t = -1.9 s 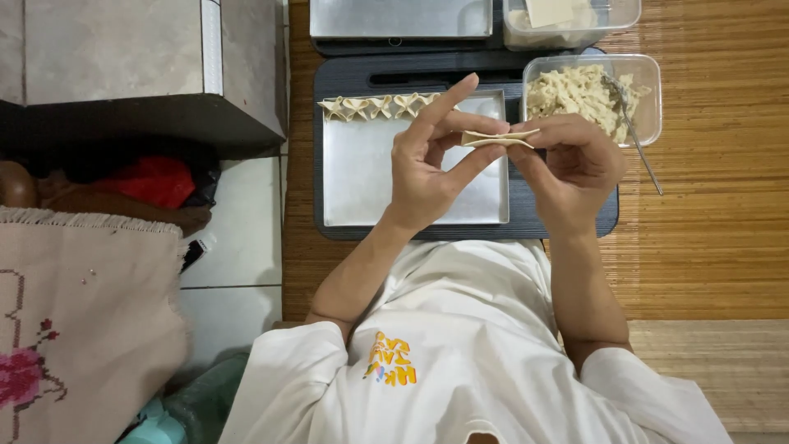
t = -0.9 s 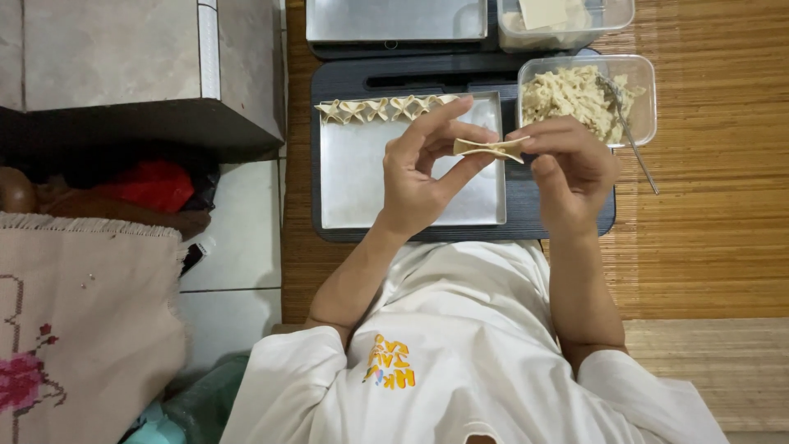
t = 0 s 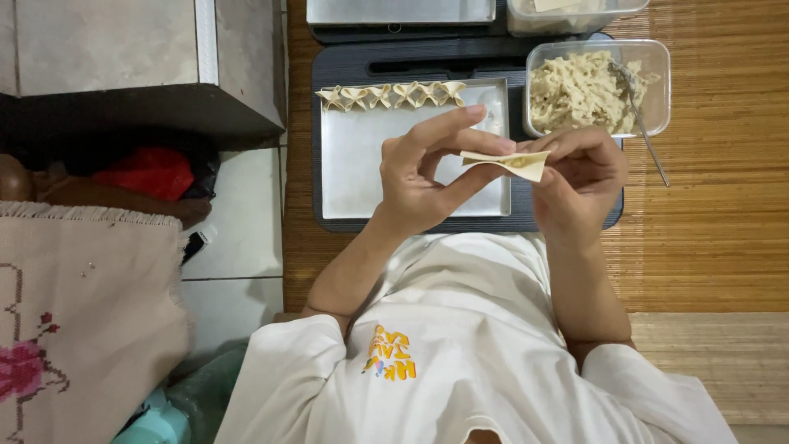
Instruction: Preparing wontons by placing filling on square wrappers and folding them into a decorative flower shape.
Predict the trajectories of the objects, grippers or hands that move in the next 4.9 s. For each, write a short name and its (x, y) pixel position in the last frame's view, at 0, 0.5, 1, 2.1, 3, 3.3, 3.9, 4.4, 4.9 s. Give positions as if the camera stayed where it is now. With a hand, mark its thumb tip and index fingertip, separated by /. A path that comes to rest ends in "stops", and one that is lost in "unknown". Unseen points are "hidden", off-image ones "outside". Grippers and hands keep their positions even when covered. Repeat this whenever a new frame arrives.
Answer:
folded pale yellow wonton: (508, 162) (515, 172) (516, 171) (516, 168) (515, 132) (491, 117) (495, 126) (503, 133) (508, 144)
left hand: (516, 172)/(490, 107) (521, 179)/(499, 120) (515, 171)/(503, 125) (521, 172)/(501, 122) (511, 146)/(512, 108) (488, 128)/(480, 109) (496, 135)/(484, 124) (469, 117)/(501, 97) (489, 135)/(512, 132)
right hand: (534, 170)/(547, 155) (534, 182)/(538, 172) (514, 174)/(530, 162) (514, 182)/(528, 162) (521, 118)/(524, 110) (520, 148)/(539, 135) (516, 137)/(520, 127) (522, 144)/(532, 125) (521, 159)/(534, 127)

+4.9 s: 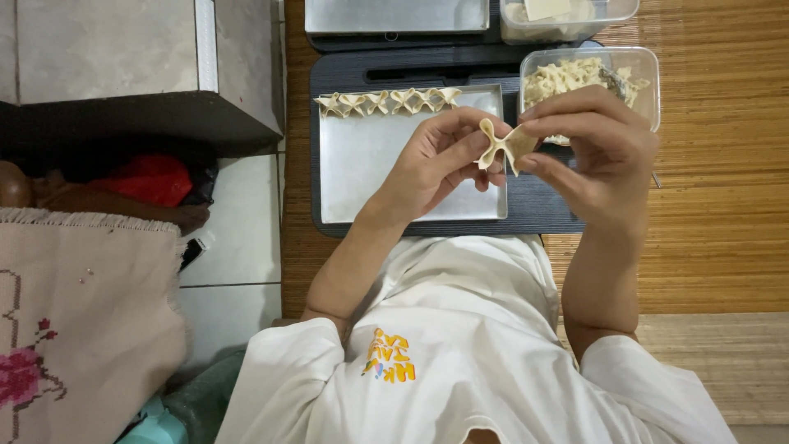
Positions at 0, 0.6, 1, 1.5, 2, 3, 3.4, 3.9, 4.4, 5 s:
folded pale yellow wonton: (502, 144) (503, 128) (500, 130) (505, 128) (514, 144) (512, 142) (510, 155) (517, 149) (499, 139) (506, 147)
left hand: (483, 136)/(506, 133) (476, 125)/(501, 114) (480, 128)/(495, 113) (489, 133)/(498, 117) (508, 156)/(504, 141) (505, 155)/(481, 119) (500, 157)/(476, 141) (507, 183)/(479, 115) (487, 145)/(467, 101) (500, 153)/(476, 114)
right hand: (515, 159)/(527, 128) (530, 131)/(536, 122) (504, 149)/(520, 123) (500, 138)/(516, 117) (507, 134)/(515, 132) (515, 145)/(521, 132) (510, 157)/(515, 142) (515, 153)/(519, 138) (510, 160)/(522, 126) (497, 143)/(512, 137)

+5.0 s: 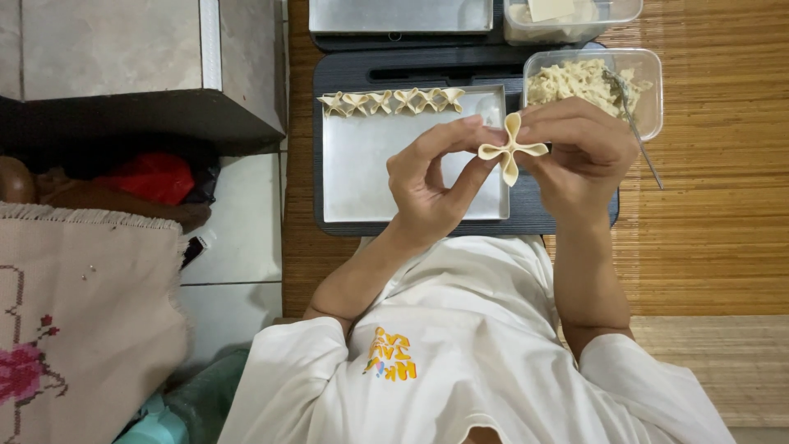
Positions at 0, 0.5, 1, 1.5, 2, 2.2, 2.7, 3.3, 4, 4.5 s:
folded pale yellow wonton: (510, 148) (513, 134) (509, 151) (496, 135) (520, 153) (518, 155) (511, 138) (515, 150) (524, 140) (522, 155)
left hand: (504, 154)/(482, 115) (496, 158)/(473, 124) (500, 156)/(473, 122) (487, 143)/(459, 120) (512, 163)/(479, 115) (514, 165)/(482, 117) (499, 151)/(472, 121) (511, 155)/(475, 107) (501, 163)/(459, 113) (516, 161)/(480, 117)
right hand: (502, 144)/(516, 138) (510, 144)/(520, 128) (511, 152)/(517, 139) (492, 161)/(522, 133) (522, 152)/(528, 139) (513, 152)/(522, 142) (498, 161)/(522, 138) (516, 149)/(519, 139) (527, 145)/(534, 133) (522, 147)/(524, 139)

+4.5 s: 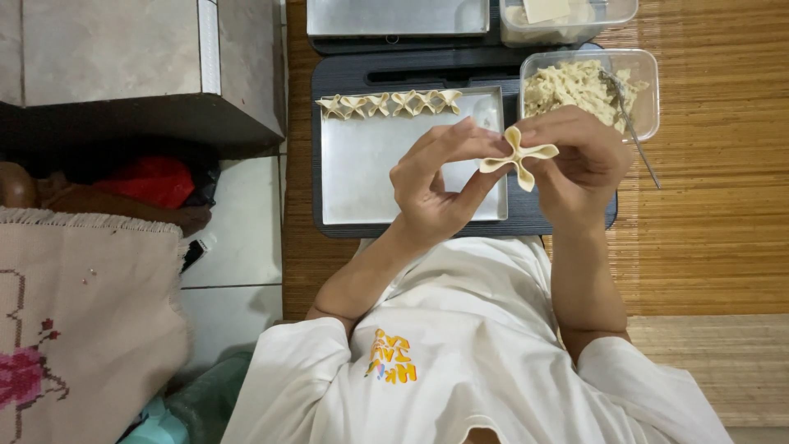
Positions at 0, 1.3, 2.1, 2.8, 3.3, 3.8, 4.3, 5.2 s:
folded pale yellow wonton: (518, 155) (501, 141) (503, 148) (493, 135) (496, 140) (490, 131) (500, 143) (506, 132)
left hand: (512, 162)/(475, 118) (494, 147)/(453, 104) (494, 155)/(466, 114) (481, 154)/(452, 117) (494, 149)/(461, 108) (482, 138)/(453, 115) (496, 152)/(457, 110) (497, 159)/(466, 127)
right hand: (518, 148)/(520, 140) (502, 139)/(509, 127) (508, 152)/(511, 131) (489, 151)/(502, 136) (502, 144)/(503, 134) (484, 152)/(507, 131) (508, 142)/(511, 129) (504, 138)/(513, 132)

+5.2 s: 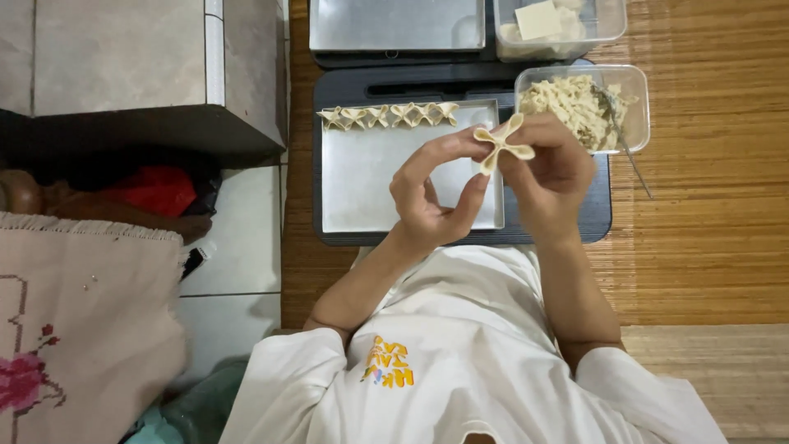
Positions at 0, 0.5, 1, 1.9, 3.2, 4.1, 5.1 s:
folded pale yellow wonton: (501, 143) (498, 159) (488, 150) (491, 156) (495, 148) (490, 150) (501, 158)
left hand: (492, 168)/(463, 137) (497, 163)/(469, 141) (480, 155)/(457, 142) (484, 165)/(449, 134) (486, 157)/(449, 130) (487, 155)/(440, 125) (496, 161)/(445, 123)
right hand: (500, 149)/(508, 143) (504, 158)/(504, 149) (481, 172)/(501, 151) (497, 163)/(514, 136) (482, 164)/(504, 151) (495, 155)/(522, 132) (506, 157)/(514, 140)

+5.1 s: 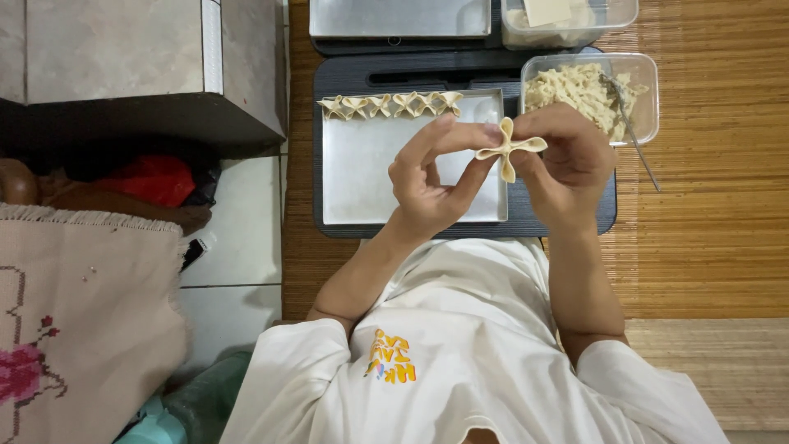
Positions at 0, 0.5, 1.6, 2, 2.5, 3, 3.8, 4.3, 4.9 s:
folded pale yellow wonton: (508, 148) (513, 144) (517, 136) (508, 144) (499, 135) (511, 149) (505, 133) (505, 148) (512, 132)
left hand: (502, 151)/(452, 111) (499, 164)/(448, 113) (493, 157)/(460, 120) (501, 150)/(466, 112) (496, 142)/(461, 122) (505, 155)/(464, 111) (498, 151)/(461, 127) (499, 155)/(455, 117) (494, 162)/(445, 122)
right hand: (513, 147)/(521, 130) (517, 141)/(523, 133) (505, 142)/(520, 137) (510, 145)/(512, 133) (488, 160)/(513, 135) (511, 150)/(517, 135) (501, 136)/(511, 129) (503, 148)/(510, 134) (503, 142)/(515, 133)

